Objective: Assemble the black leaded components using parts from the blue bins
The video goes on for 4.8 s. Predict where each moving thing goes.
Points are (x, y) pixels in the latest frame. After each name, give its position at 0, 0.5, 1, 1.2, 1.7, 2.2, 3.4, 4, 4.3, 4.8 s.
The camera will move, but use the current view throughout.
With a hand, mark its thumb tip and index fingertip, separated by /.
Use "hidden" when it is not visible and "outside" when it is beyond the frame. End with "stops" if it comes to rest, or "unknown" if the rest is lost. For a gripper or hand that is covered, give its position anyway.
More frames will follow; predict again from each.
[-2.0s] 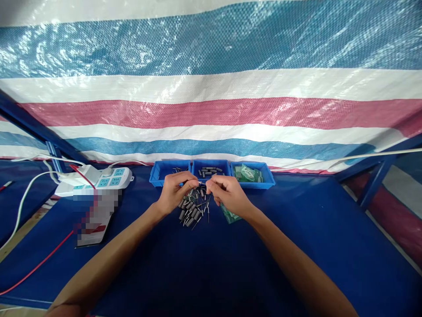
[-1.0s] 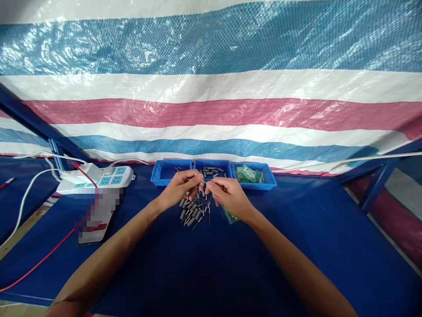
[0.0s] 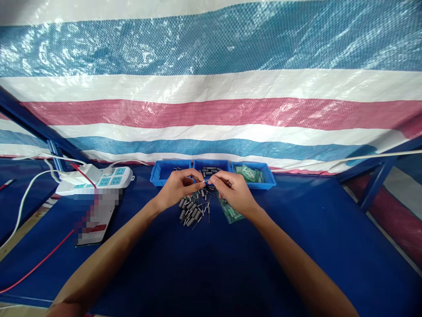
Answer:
small black leaded component: (206, 182) (206, 181) (205, 181) (204, 181) (205, 182) (205, 182) (206, 180) (206, 180) (203, 178) (200, 172)
left hand: (206, 186)/(202, 183) (204, 184)/(202, 182) (201, 177)/(200, 184) (200, 176)/(201, 183) (203, 181)/(203, 182) (203, 183)/(203, 181) (204, 182)/(202, 179) (203, 180)/(199, 188) (201, 177)/(198, 185) (197, 173)/(196, 172)
right hand: (211, 178)/(210, 187) (212, 177)/(211, 186) (209, 182)/(208, 192) (208, 183)/(207, 194) (209, 182)/(215, 194) (210, 182)/(211, 192) (212, 180)/(211, 186) (211, 179)/(212, 191) (209, 182)/(209, 191) (211, 179)/(205, 172)

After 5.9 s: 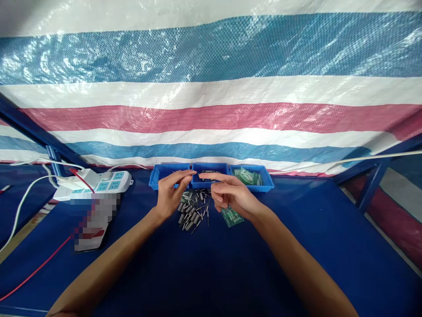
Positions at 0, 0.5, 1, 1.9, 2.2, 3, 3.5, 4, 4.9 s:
small black leaded component: (194, 175) (202, 187) (204, 183) (202, 187) (206, 183) (198, 177) (201, 183) stops
left hand: (191, 177)/(193, 174) (201, 186)/(196, 178) (200, 184)/(202, 183) (202, 184)/(202, 176) (205, 187)/(205, 190) (196, 178)/(196, 177) (197, 177)/(200, 175) (201, 183)/(200, 174) (201, 183)/(201, 179)
right hand: (213, 187)/(200, 173) (202, 193)/(202, 196) (210, 185)/(212, 197) (204, 191)/(203, 196) (210, 183)/(209, 189) (205, 189)/(201, 171) (205, 188)/(202, 194) (203, 190)/(202, 193) (203, 191)/(203, 202)

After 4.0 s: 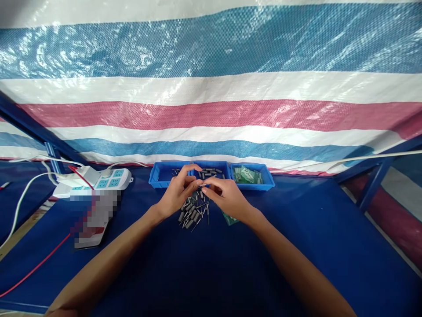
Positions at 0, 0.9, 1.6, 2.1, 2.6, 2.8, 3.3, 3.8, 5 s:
left hand: (201, 181)/(201, 172) (201, 181)/(202, 177) (204, 182)/(204, 175) (202, 179)/(197, 179) (200, 176)/(200, 173) (203, 180)/(202, 176) (201, 180)/(197, 188) (202, 182)/(204, 183) (203, 182)/(202, 184)
right hand: (204, 188)/(202, 191) (204, 189)/(203, 200) (203, 190)/(207, 203) (206, 185)/(209, 198) (205, 186)/(205, 189) (204, 190)/(207, 194) (208, 183)/(212, 194) (206, 184)/(212, 199) (210, 182)/(211, 194)

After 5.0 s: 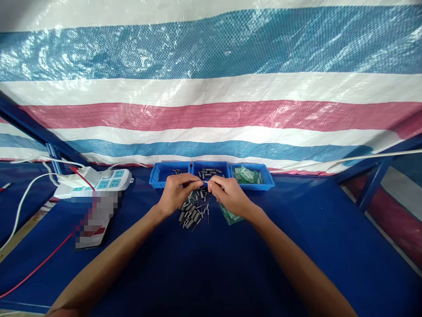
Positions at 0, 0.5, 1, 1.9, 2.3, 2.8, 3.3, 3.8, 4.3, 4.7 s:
small black leaded component: (205, 182) (202, 185) (196, 178) (207, 182) (205, 182) (205, 183) (205, 183) (207, 185) (208, 185) (205, 182)
left hand: (203, 182)/(202, 184) (202, 182)/(202, 177) (197, 174)/(200, 168) (204, 185)/(203, 189) (202, 181)/(196, 195) (203, 183)/(198, 197) (202, 182)/(198, 197) (205, 187)/(205, 185) (205, 188)/(207, 184) (202, 185)/(203, 187)
right hand: (210, 182)/(211, 194) (204, 189)/(206, 202) (202, 191)/(210, 204) (211, 178)/(217, 196) (211, 181)/(207, 178) (208, 184)/(207, 178) (207, 184)/(208, 179) (211, 182)/(212, 177) (212, 179)/(210, 174) (228, 165)/(214, 162)

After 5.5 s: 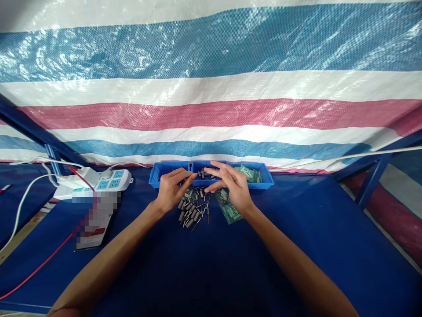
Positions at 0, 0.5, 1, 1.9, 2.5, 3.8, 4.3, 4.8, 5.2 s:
small black leaded component: (197, 174) (185, 168) hidden hidden hidden hidden hidden hidden hidden
green circuit board: (231, 211) (231, 211) (231, 211) (198, 178) (195, 173) (197, 175) (196, 176) (200, 173) (201, 175)
left hand: (195, 177)/(195, 178) (185, 167)/(182, 176) (180, 164)/(173, 177) (199, 180)/(198, 181) (196, 176)/(194, 180) (197, 179)/(193, 181) (197, 180)/(193, 182) (200, 179)/(197, 179) (199, 180)/(197, 182)
right hand: (221, 168)/(210, 161) (225, 166)/(213, 161) (217, 184)/(227, 194) (205, 182)/(208, 181) (224, 226)/(224, 230) unknown

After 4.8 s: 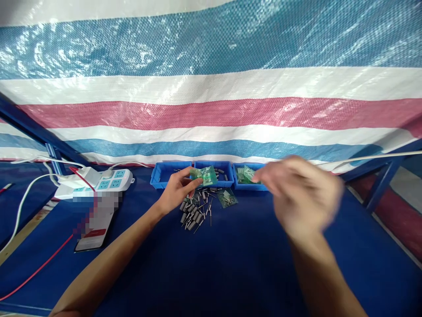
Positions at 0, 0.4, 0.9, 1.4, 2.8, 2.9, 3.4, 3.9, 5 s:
green circuit board: (204, 176) (205, 179) (204, 183) (204, 181) (206, 174) (206, 171) (204, 173) (204, 178) (202, 185)
left hand: (203, 181)/(200, 180) (202, 181)/(200, 184) (202, 183)/(199, 187) (204, 183)/(201, 183) (204, 173)/(195, 182) (203, 169)/(194, 178) (202, 171)/(196, 175) (199, 178)/(198, 171) (198, 185)/(197, 181)
right hand: (255, 170)/(246, 168) (211, 182)/(221, 190) (206, 188)/(220, 196) (210, 184)/(217, 193) (208, 172)/(220, 177) (207, 168)/(221, 172) (206, 171)/(215, 177) (205, 178)/(211, 185) (206, 186)/(210, 195)

